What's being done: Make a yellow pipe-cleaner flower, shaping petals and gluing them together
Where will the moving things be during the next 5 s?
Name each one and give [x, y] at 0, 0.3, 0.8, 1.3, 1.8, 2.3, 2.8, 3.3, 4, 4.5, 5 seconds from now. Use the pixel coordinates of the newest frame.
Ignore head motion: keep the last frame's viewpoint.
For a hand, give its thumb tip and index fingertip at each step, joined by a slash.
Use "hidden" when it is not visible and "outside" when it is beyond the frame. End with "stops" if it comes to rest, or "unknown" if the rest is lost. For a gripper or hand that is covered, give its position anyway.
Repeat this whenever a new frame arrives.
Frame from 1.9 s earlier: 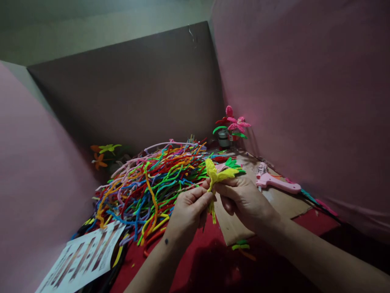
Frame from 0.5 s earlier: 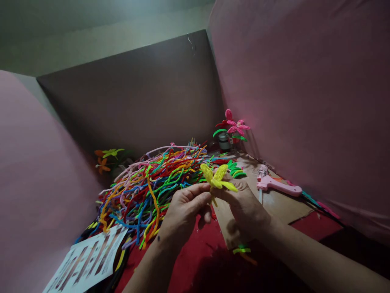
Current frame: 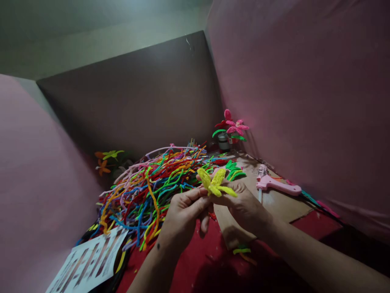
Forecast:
yellow pipe-cleaner flower: [214, 185] [209, 192] [179, 185] [179, 176] [182, 177] [183, 178] [194, 183] [194, 182] [195, 180] [199, 182] [201, 183]
single yellow pipe-cleaner petal: hidden hidden hidden hidden hidden [226, 166] [209, 185] [211, 182] [212, 185] [214, 188] [214, 188]
pink hot glue gun: [273, 183] [273, 183] [273, 183] [273, 183] [273, 183] [273, 183] [273, 183] [273, 183] [271, 175] [252, 202] [249, 204]
left hand: [211, 198]/[215, 209] [209, 202]/[210, 212] [187, 191]/[188, 198] [183, 185]/[185, 191] [184, 185]/[187, 188] [187, 186]/[189, 189] [198, 192]/[203, 193] [196, 192]/[198, 191] [196, 189]/[200, 191] [201, 191]/[205, 194] [202, 191]/[206, 195]
right hand: [212, 195]/[205, 194] [208, 202]/[199, 196] [216, 187]/[203, 175] [240, 168]/[237, 168] [237, 164]/[234, 164] [229, 160]/[225, 161] [217, 186]/[218, 181] [240, 186]/[231, 175] [276, 182]/[271, 169] [264, 212]/[249, 202] [263, 214]/[249, 204]

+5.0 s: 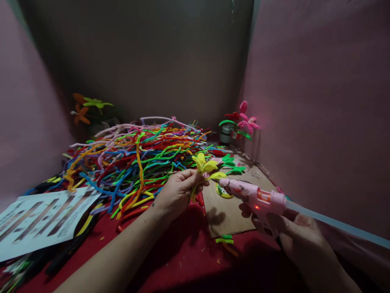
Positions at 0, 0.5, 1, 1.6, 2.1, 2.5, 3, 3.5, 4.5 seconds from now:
yellow pipe-cleaner flower: [204, 165] [204, 166] [205, 167] [205, 168] [196, 161] [197, 161] [195, 160] [196, 163] [207, 175]
single yellow pipe-cleaner petal: [218, 175] [218, 176] [218, 177] [218, 178] [213, 171] [213, 170] [212, 169] [215, 175] [251, 169]
pink hot glue gun: [258, 199] [257, 198] [257, 197] [258, 197] [277, 193] [258, 183] [266, 183] stops
left hand: [203, 174]/[206, 179] [204, 175]/[205, 180] [204, 175]/[207, 181] [203, 176]/[206, 183] [199, 170]/[200, 178] [199, 170]/[199, 176] [196, 170]/[199, 175] [197, 174]/[198, 178] [202, 181]/[204, 186]
right hand: [267, 213]/[249, 199] [266, 211]/[255, 200] [266, 209]/[255, 204] [268, 208]/[256, 203] [282, 201]/[271, 186] [262, 187]/[261, 175] [233, 192]/[228, 191] [204, 181]/[204, 179] [232, 172]/[233, 175]

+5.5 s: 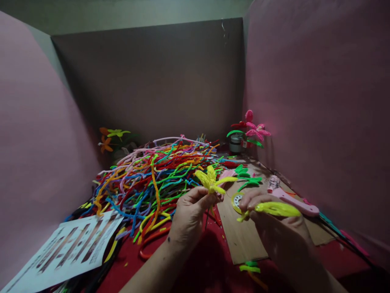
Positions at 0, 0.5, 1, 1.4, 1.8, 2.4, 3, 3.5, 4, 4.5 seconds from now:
yellow pipe-cleaner flower: [211, 181] [210, 182] [217, 185] [218, 187] [219, 190] [217, 186] [218, 190] [216, 194] [216, 195] [204, 178]
single yellow pipe-cleaner petal: [261, 192] [259, 195] [254, 195] [250, 196] [249, 194] [255, 188] [246, 201] [239, 196] [259, 202] [257, 191]
left hand: [217, 195]/[215, 196] [214, 195]/[216, 200] [220, 199]/[223, 201] [223, 202]/[224, 205] [227, 207]/[229, 210] [221, 199]/[226, 207] [221, 202]/[228, 209] [220, 206]/[221, 205] [219, 203]/[221, 204] [211, 191]/[218, 196]

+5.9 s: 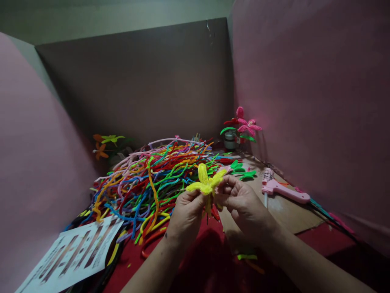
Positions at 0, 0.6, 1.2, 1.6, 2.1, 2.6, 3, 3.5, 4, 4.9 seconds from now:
yellow pipe-cleaner flower: [206, 183] [205, 182] [210, 183] [189, 172] [196, 175] [204, 183] [206, 189] [210, 193] [209, 186] [206, 186]
left hand: [211, 193]/[213, 189] [211, 192]/[214, 189] [210, 193]/[212, 195] [194, 182]/[195, 183] [200, 184]/[201, 187] [204, 193]/[205, 190] [211, 195]/[210, 199] [210, 203]/[210, 204] [215, 199]/[216, 200] [202, 188]/[205, 192]
right hand: [215, 197]/[221, 187] [209, 197]/[216, 186] [212, 195]/[220, 182] [210, 178]/[217, 184] [212, 181]/[214, 188] [212, 189]/[214, 190] [213, 189]/[215, 193] [215, 201]/[214, 211] [215, 193]/[215, 200] [217, 193]/[210, 192]

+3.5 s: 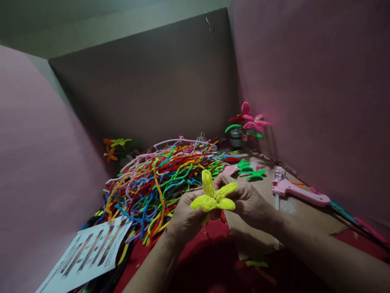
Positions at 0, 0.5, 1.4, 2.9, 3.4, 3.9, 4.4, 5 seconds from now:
yellow pipe-cleaner flower: [213, 196] [212, 188] [210, 188] [200, 199] [208, 185] [213, 184] [214, 182] [218, 187]
left hand: [214, 206]/[215, 208] [220, 203]/[221, 203] [205, 191]/[209, 195] [206, 190]/[204, 187] [208, 198]/[204, 207] [215, 201]/[213, 201] [206, 196]/[208, 193] [202, 195]/[205, 194]
right hand: [218, 205]/[218, 215] [218, 197]/[219, 204] [222, 196]/[213, 195] [212, 211]/[209, 214] [212, 198]/[214, 202] [218, 194]/[216, 195] [218, 190]/[218, 197] [220, 192]/[223, 200]

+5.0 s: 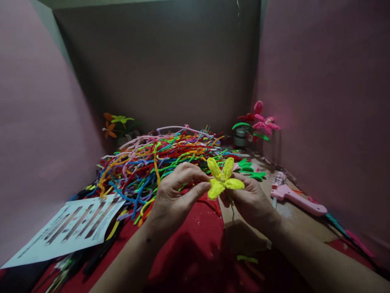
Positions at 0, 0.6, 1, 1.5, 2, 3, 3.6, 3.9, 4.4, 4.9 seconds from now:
yellow pipe-cleaner flower: [222, 179] [225, 183] [229, 170] [237, 162] [238, 162] [233, 172] [214, 186] [210, 182] [207, 185] [207, 175]
left hand: [207, 183]/[210, 183] [213, 196]/[223, 174] [227, 194]/[227, 186] [235, 195]/[234, 205] [240, 198]/[239, 193] [218, 187]/[218, 172] [213, 191]/[217, 180] [214, 191]/[217, 180] [217, 189]/[217, 191] [214, 187]/[214, 189]
right hand: [224, 185]/[225, 193] [226, 191]/[228, 196] [233, 177]/[233, 189] [237, 167]/[236, 169] [238, 166]/[235, 169] [232, 180]/[227, 172] [216, 190]/[215, 199] [215, 185]/[210, 196] [214, 190]/[216, 188] [214, 184]/[215, 187]

